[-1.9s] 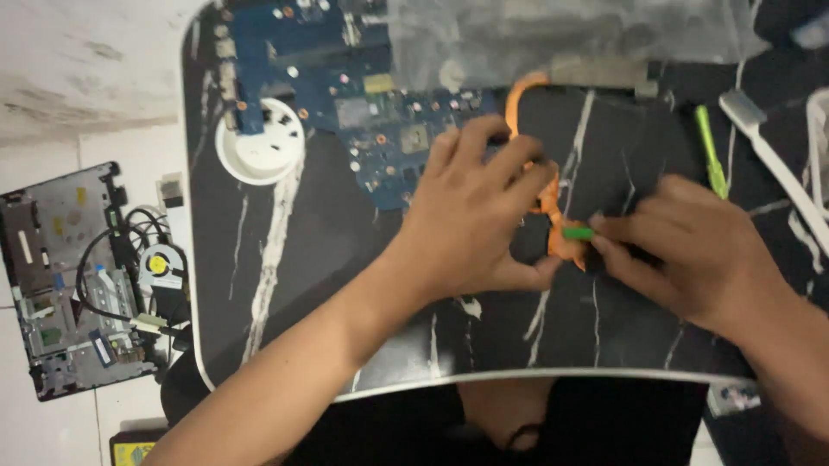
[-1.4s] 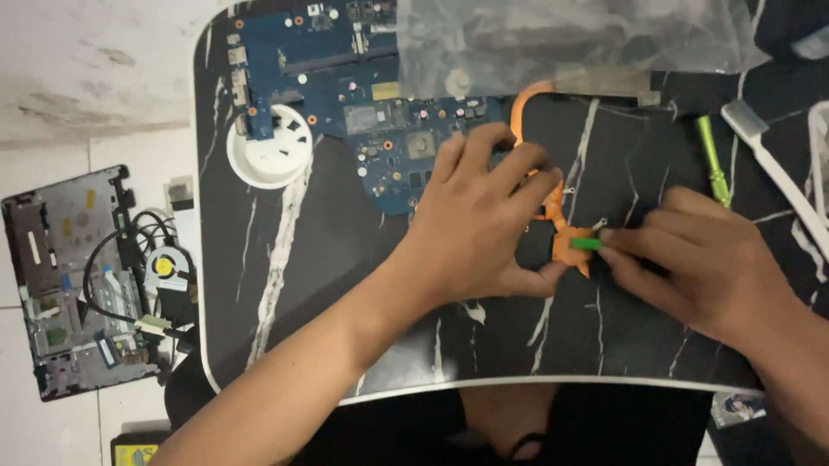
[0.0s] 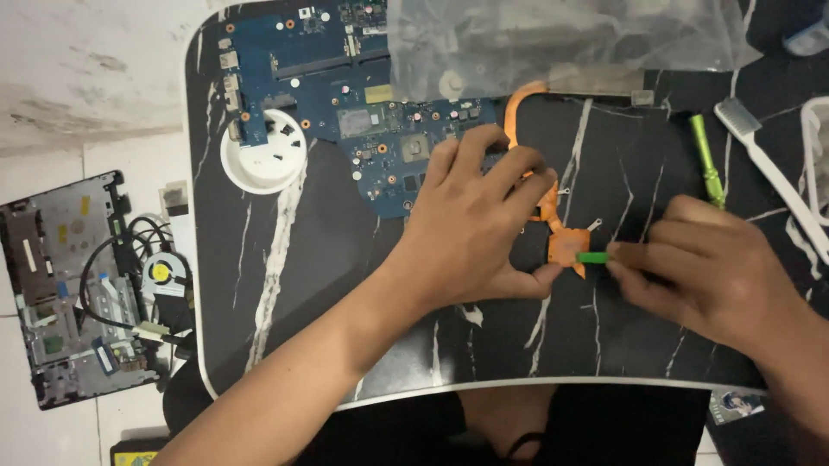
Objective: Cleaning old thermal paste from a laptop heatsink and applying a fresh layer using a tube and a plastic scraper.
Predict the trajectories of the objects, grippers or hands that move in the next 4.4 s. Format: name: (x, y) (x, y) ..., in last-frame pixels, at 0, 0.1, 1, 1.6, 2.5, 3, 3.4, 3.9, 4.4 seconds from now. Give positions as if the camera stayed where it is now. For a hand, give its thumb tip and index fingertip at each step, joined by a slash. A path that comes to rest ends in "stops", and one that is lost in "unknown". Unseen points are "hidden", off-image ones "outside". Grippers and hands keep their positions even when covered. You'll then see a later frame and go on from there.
green plastic scraper: (600, 258) (584, 262) (592, 261) (606, 244) (585, 258) (605, 232) (580, 238) (566, 249) (576, 233)
left hand: (567, 255)/(546, 181) (563, 257)/(546, 182) (562, 260)/(548, 180) (564, 262)/(547, 178) (564, 258)/(545, 183) (564, 256)/(546, 183) (567, 261)/(543, 181) (563, 263)/(542, 181) (554, 280)/(546, 178)
right hand: (614, 272)/(616, 258) (603, 279)/(598, 264) (604, 271)/(614, 266) (621, 255)/(625, 244) (602, 270)/(605, 262) (617, 235)/(618, 226) (593, 244)/(594, 235) (581, 253)/(580, 246) (597, 234)/(589, 227)

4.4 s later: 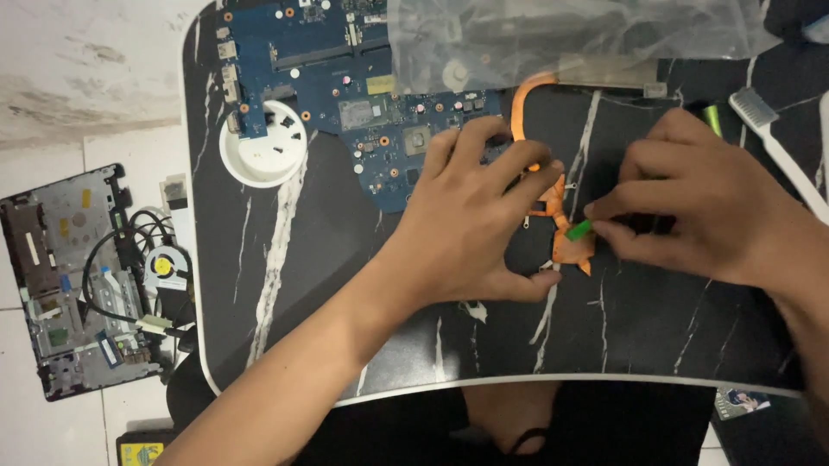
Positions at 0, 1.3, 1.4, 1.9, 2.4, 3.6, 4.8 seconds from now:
green plastic scraper: (583, 228) (575, 231) (566, 248) (598, 226) (746, 222) (681, 306) (681, 306)
white toothbrush: (788, 167) (788, 167) (788, 167) (788, 167) (788, 167) (643, 228) (634, 242)
left hand: (560, 276)/(554, 171) (559, 267)/(557, 173) (558, 265)/(553, 173) (559, 266)/(557, 171) (559, 270)/(561, 175) (544, 262)/(549, 158) (545, 262)/(547, 159)
right hand: (604, 229)/(596, 221) (591, 231)/(594, 228) (578, 249)/(585, 244) (607, 232)/(613, 222) (696, 209)/(697, 196) (663, 256)/(615, 216) (655, 261)/(615, 239)

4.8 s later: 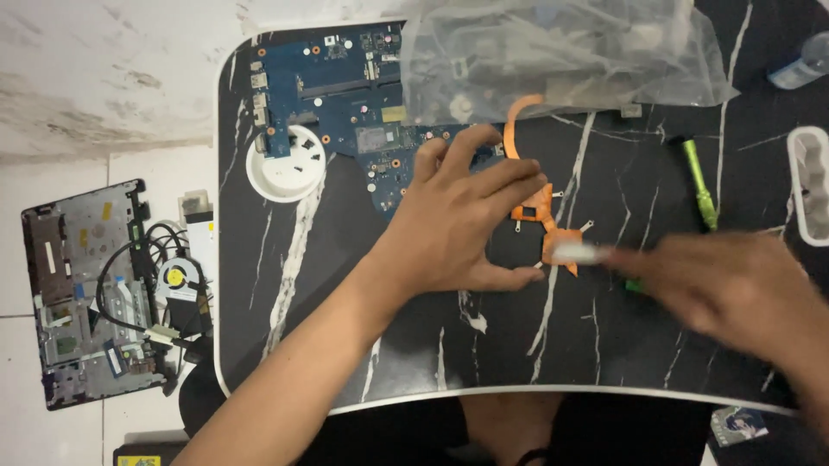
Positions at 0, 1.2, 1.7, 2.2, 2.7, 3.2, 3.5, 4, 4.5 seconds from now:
white toothbrush: (622, 258) (609, 270) (625, 245) (631, 275) (612, 198) (596, 207) (586, 219) (591, 213) (606, 200)
left hand: (540, 274)/(542, 181) (542, 273)/(542, 179) (540, 274)/(540, 181) (540, 276)/(540, 182) (543, 278)/(556, 164) (550, 282)/(541, 144) (552, 284)/(543, 141) (553, 278)/(541, 135) (558, 274)/(545, 139)
right hand: (643, 278)/(606, 257) (625, 286)/(591, 264) (648, 265)/(611, 241) (657, 301)/(614, 268) (633, 212)/(599, 192) (618, 226)/(581, 200) (620, 231)/(572, 217) (610, 220)/(575, 205) (620, 217)/(585, 196)

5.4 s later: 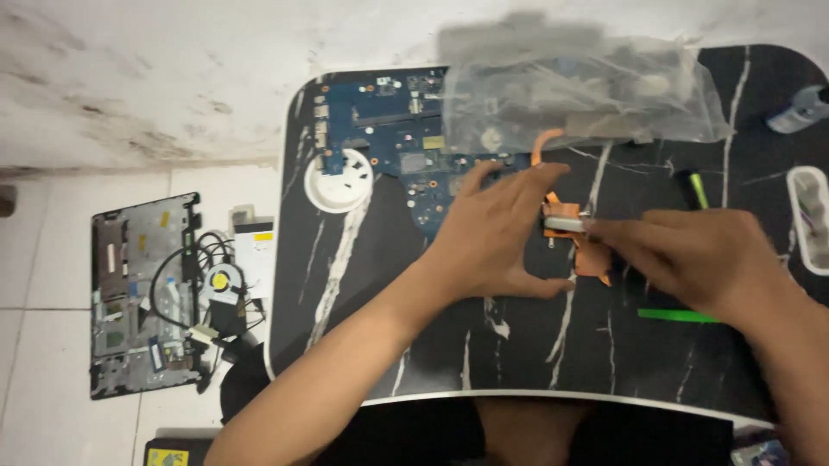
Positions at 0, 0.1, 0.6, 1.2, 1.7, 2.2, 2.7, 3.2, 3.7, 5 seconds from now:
white toothbrush: (611, 232) (621, 219) (603, 238) (637, 225) (629, 227) (619, 215) (811, 222) (737, 202) stops
small clear bottle with blue label: (794, 113) (794, 113) (794, 113) (794, 113) (794, 113) (794, 113) (794, 113) (793, 110) (638, 191) (611, 178)
black bottle cap with applicator brush: hidden hidden hidden outside outside outside outside outside (673, 170) (687, 193)
left hand: (573, 283)/(564, 171) (573, 285)/(563, 170) (575, 284)/(565, 172) (573, 283)/(566, 173) (572, 278)/(564, 169) (568, 277)/(561, 176) (576, 268)/(563, 179) (556, 207)/(548, 211) (576, 231)/(566, 189) (579, 217)/(574, 177)
right hand: (626, 243)/(588, 227) (633, 242)/(605, 210) (623, 244)/(589, 241) (634, 242)/(602, 225) (640, 240)/(612, 223) (629, 236)/(592, 213) (785, 238)/(789, 218) (784, 114)/outside (636, 209)/(653, 132) (680, 214)/(714, 168)

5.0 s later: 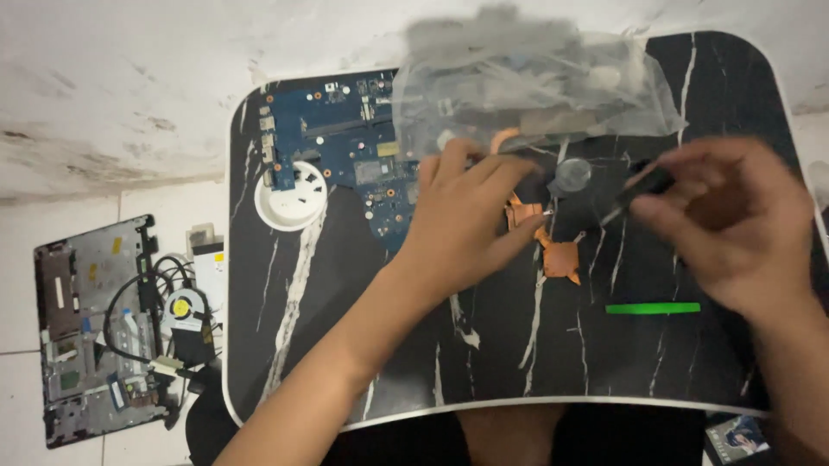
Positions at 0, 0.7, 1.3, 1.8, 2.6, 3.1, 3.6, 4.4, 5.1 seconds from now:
black bottle cap with applicator brush: (644, 189) (588, 240) (588, 251) (580, 251) (600, 234) (593, 242) (597, 241) (585, 241) (594, 257)
left hand: (541, 220)/(532, 178) (525, 249)/(525, 197) stops
right hand: (640, 208)/(669, 160) (585, 257)/(582, 219) (588, 275)/(579, 233) (578, 268)/(571, 233) (600, 255)/(601, 219) (597, 264)/(590, 228) (603, 265)/(597, 223) (590, 261)/(580, 226) (602, 279)/(583, 239)

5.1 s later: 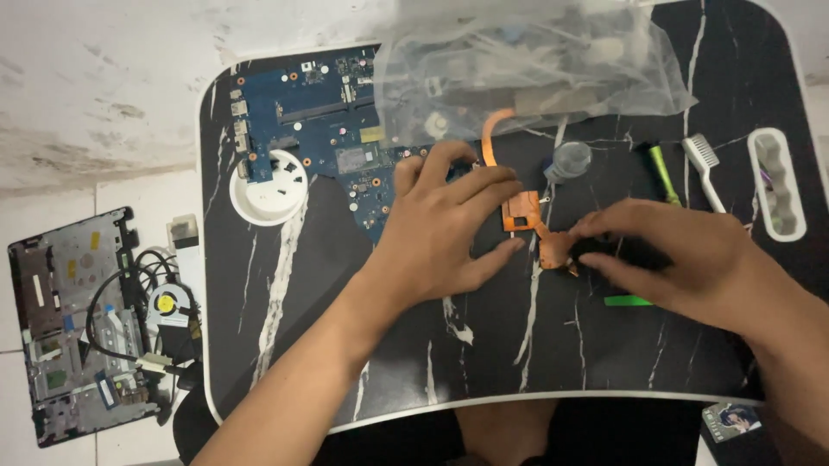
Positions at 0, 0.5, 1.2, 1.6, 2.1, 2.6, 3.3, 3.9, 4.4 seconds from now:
small clear bottle with blue label: (569, 162) (569, 162) (569, 162) (569, 162) (567, 162) (529, 170) (516, 163) (524, 164) (524, 164)
black bottle cap with applicator brush: (593, 247) (600, 219) (591, 225) (652, 125) (605, 141) (590, 155) (571, 166) (569, 179) (570, 180)
left hand: (522, 238)/(518, 188) (521, 240)/(518, 188) (521, 241)/(518, 189) (526, 241)/(519, 189) (569, 192)/(563, 134) (536, 179)/(533, 143) (528, 163)/(523, 139) (519, 149)/(524, 141) (515, 148)/(526, 141)
right hand: (600, 269)/(581, 228) (594, 256)/(581, 213) (594, 247)/(585, 210) (646, 150)/(697, 103) (597, 157)/(616, 122) (588, 183)/(615, 131) (579, 189)/(590, 156) (575, 193)/(587, 176) (571, 192)/(588, 174)

